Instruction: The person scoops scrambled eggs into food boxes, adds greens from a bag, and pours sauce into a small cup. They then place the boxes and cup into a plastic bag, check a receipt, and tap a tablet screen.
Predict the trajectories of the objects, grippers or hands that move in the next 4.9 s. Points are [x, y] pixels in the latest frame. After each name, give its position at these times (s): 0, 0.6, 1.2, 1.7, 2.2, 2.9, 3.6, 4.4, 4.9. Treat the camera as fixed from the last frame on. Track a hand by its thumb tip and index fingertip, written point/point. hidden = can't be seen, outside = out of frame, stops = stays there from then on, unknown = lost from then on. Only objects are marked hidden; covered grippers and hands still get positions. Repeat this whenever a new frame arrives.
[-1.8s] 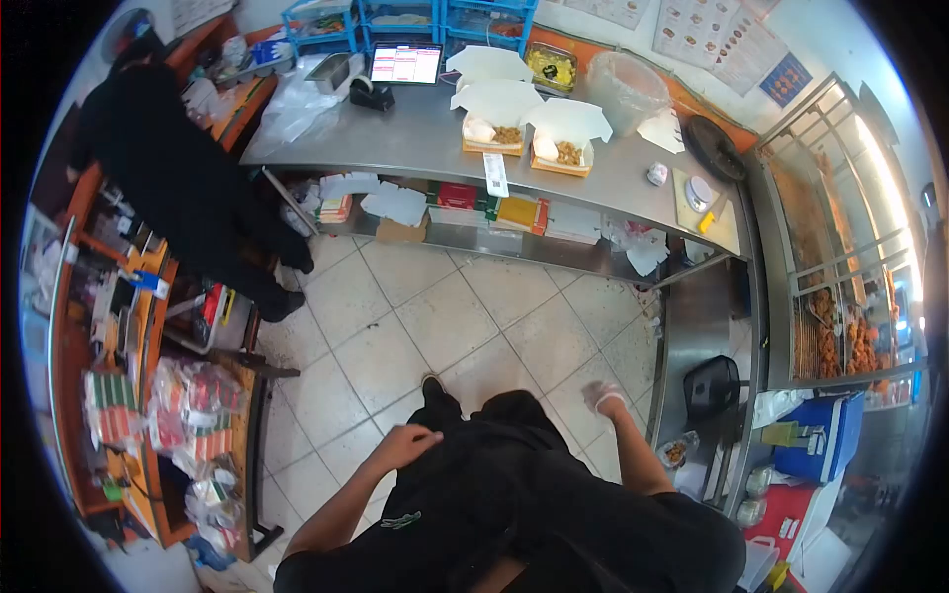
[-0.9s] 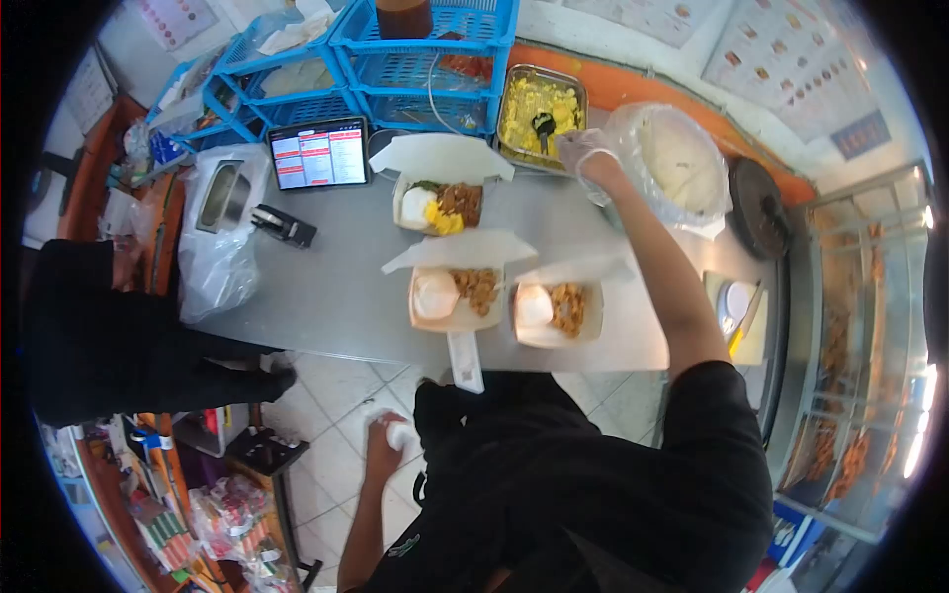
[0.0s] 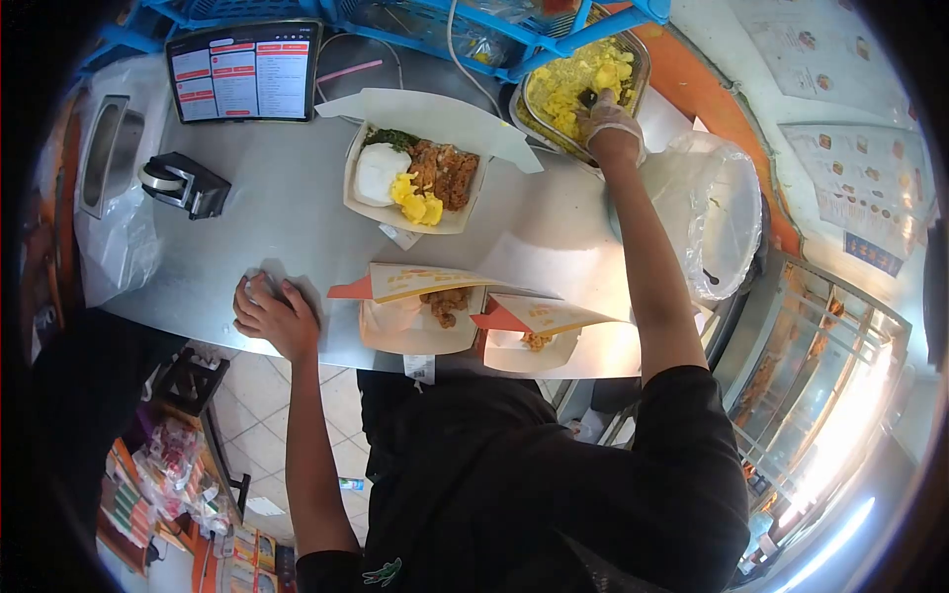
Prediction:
black serving scoop: [589, 99] [620, 98] [643, 93] [639, 94] [693, 184] [445, 340] [617, 106] [617, 111] [612, 113]
left hand: [284, 281]/[258, 273] [285, 284]/[260, 276] [285, 286]/[261, 279] [285, 289]/[259, 280] [286, 290]/[262, 281] [291, 297]/[275, 288] stops
right hand: [579, 108]/[604, 106] [602, 96]/[610, 103] [642, 79]/[630, 104] [644, 82]/[632, 100] [718, 190]/[681, 206] [427, 355]/[463, 331] [591, 131]/[627, 117] [603, 122]/[625, 120] [606, 126]/[616, 119]

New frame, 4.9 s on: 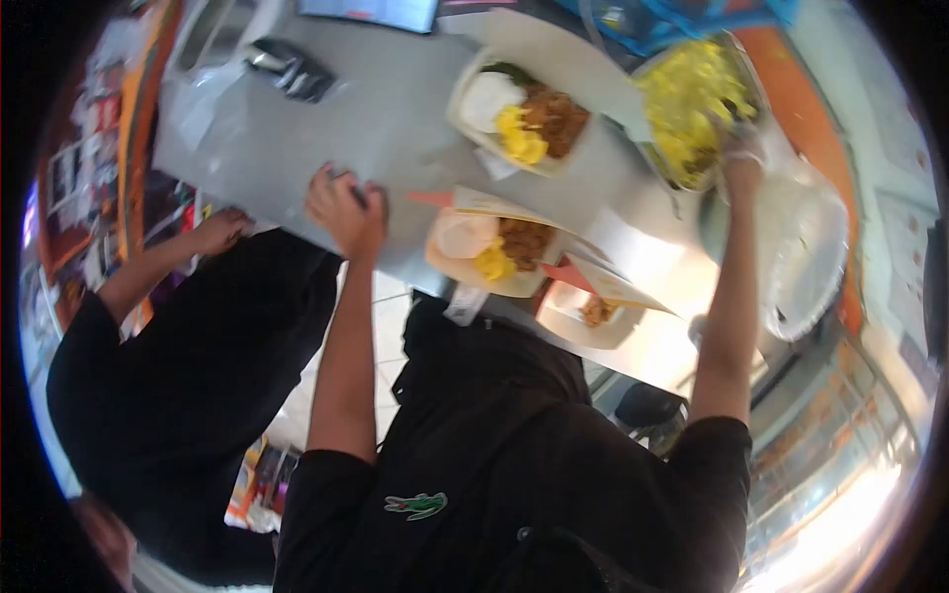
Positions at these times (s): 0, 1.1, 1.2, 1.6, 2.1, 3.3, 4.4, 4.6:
black serving scoop: [727, 116] [784, 228] [745, 317] [591, 331] [646, 351] hidden [710, 102] [710, 102]
left hand: [367, 187]/[353, 184] [370, 188]/[356, 187] [370, 188]/[355, 186] [371, 190]/[357, 186] [371, 186]/[357, 181] [397, 228]/[371, 218] stops
right hand: [718, 126]/[728, 124] [801, 238]/[777, 241] [750, 330]/[730, 332] [579, 334]/[612, 323] [643, 360]/[679, 355] [840, 359]/[847, 345] [756, 269]/[753, 264] [760, 275]/[755, 272]

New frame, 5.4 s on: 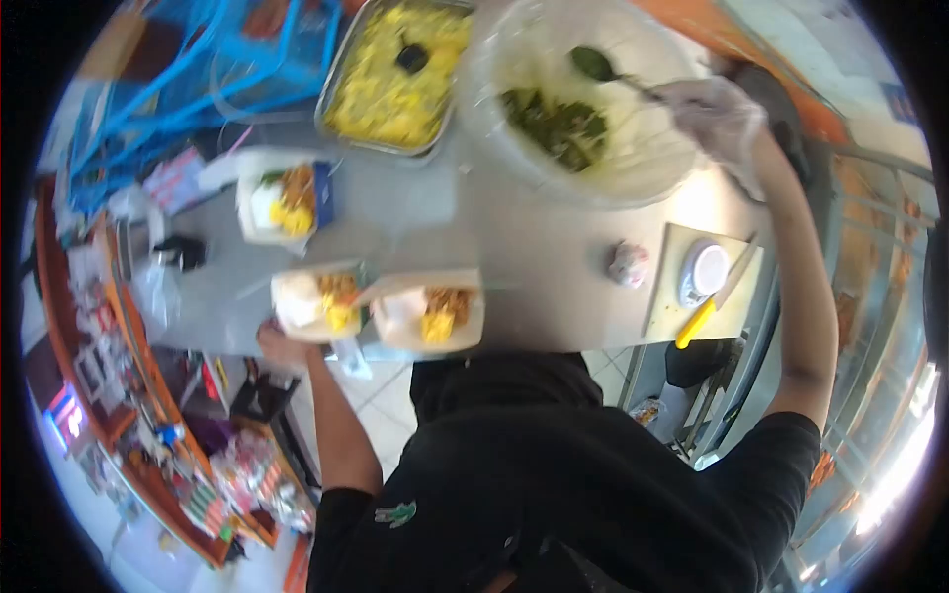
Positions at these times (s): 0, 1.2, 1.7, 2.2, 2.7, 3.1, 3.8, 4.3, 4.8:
long black spoon: [611, 74] [411, 300] [458, 243] [516, 176] [579, 110] [640, 102] [291, 294] hidden hidden
left hand: [281, 317]/[268, 323] [336, 353]/[317, 347] [280, 333]/[272, 340] [283, 329]/[271, 343] [286, 328]/[273, 342] [296, 324]/[278, 337] [281, 326]/[271, 317] [267, 329]/[259, 327] [268, 329]/[264, 325]
right hand: [675, 112]/[655, 103] [464, 343]/[443, 315] [611, 135]/[600, 129] [596, 150]/[592, 152] [607, 105]/[592, 102] [688, 142]/[673, 127] [334, 322]/[318, 292] [535, 282]/[557, 240] [646, 203]/[690, 186]

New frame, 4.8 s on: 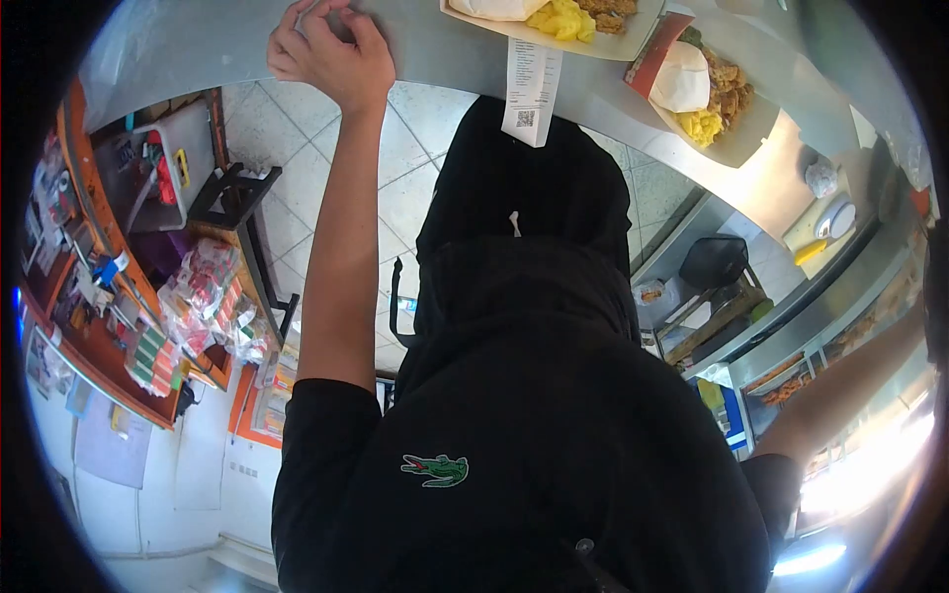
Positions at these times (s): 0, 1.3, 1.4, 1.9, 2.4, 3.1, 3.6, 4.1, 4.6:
left hand: [353, 12]/[349, 3] [345, 16]/[350, 3] [350, 12]/outside [150, 49]/[142, 46] [109, 68]/[101, 73] [98, 145]/[94, 142] [142, 288]/[143, 287] [148, 320]/[140, 324] [158, 327]/[145, 325]

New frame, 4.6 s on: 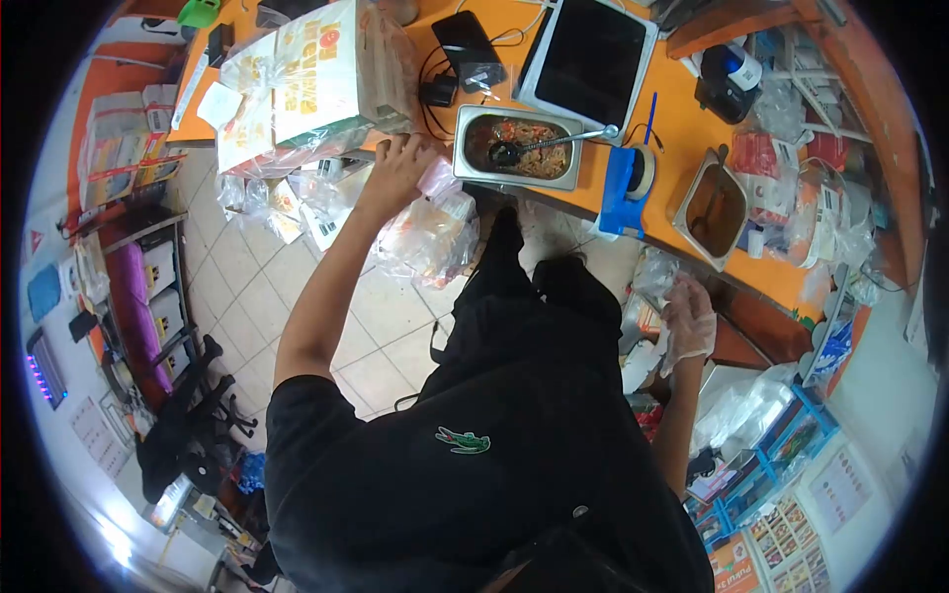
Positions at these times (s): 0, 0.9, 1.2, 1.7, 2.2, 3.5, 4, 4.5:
pack of small plastic bags: [437, 179] [696, 398] [710, 442] [733, 437] [729, 444] [721, 437] stops
left hand: [415, 188]/[434, 150] [688, 411]/[713, 395] [726, 444]/[721, 439] [743, 444]/[746, 442] [737, 441]/[737, 443] [724, 441]/[726, 442] [722, 439]/[727, 439] [742, 449]/[745, 446]
right hand: [674, 296]/[678, 279] [698, 405]/[699, 393] [702, 443]/[704, 436] [724, 433]/[727, 429] [723, 444]/[734, 444] [714, 432]/[722, 433] [715, 434]/[721, 435] [712, 440]/[715, 437]

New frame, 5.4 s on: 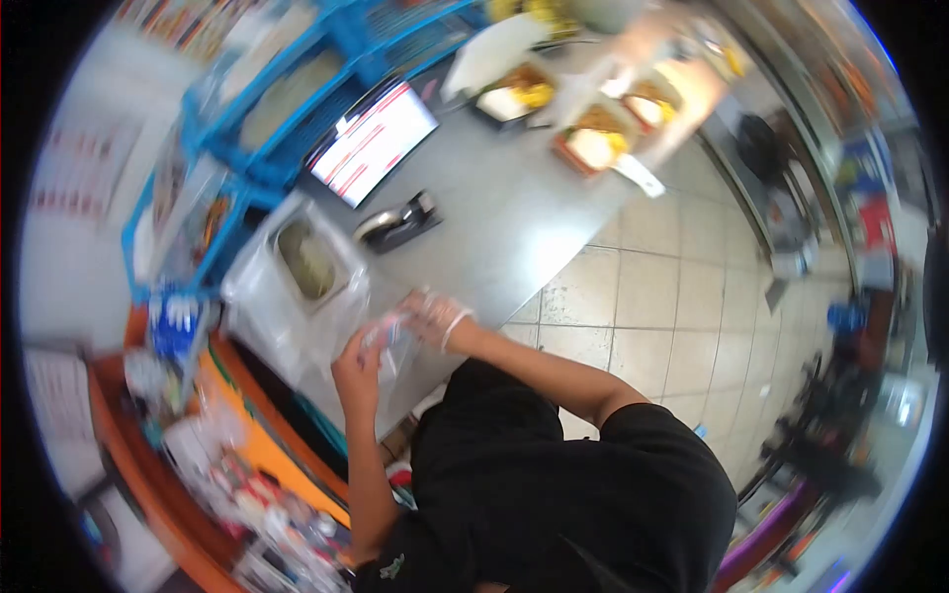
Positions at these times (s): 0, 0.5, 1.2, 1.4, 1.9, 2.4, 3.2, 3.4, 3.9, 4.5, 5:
pack of small plastic bags: [385, 332] [384, 331] [380, 298] [375, 328] [398, 328] [403, 322] [389, 343] [389, 343] hidden hidden hidden
small clear plastic bag: [368, 353] [352, 351] [303, 369] [332, 376] hidden hidden [371, 526] [384, 575] outside outside outside
small clear plastic bag: hidden hidden hidden hidden hidden hidden [356, 507] [359, 560] outside outside outside
left hand: [373, 348]/[371, 329] [376, 348]/[368, 344] [299, 349]/[298, 342] [336, 365]/[336, 361] [395, 377]/[392, 377] [417, 368]/[412, 372] [366, 519]/[343, 519] [376, 565]/[352, 573] outside outside outside
right hand: [403, 323]/[396, 315] [404, 343]/[401, 324] [378, 322]/[382, 301] [374, 368]/[376, 352] [407, 389]/[413, 379] [436, 378]/[446, 371] [354, 500]/[357, 488] [360, 558]/[365, 545] outside outside outside

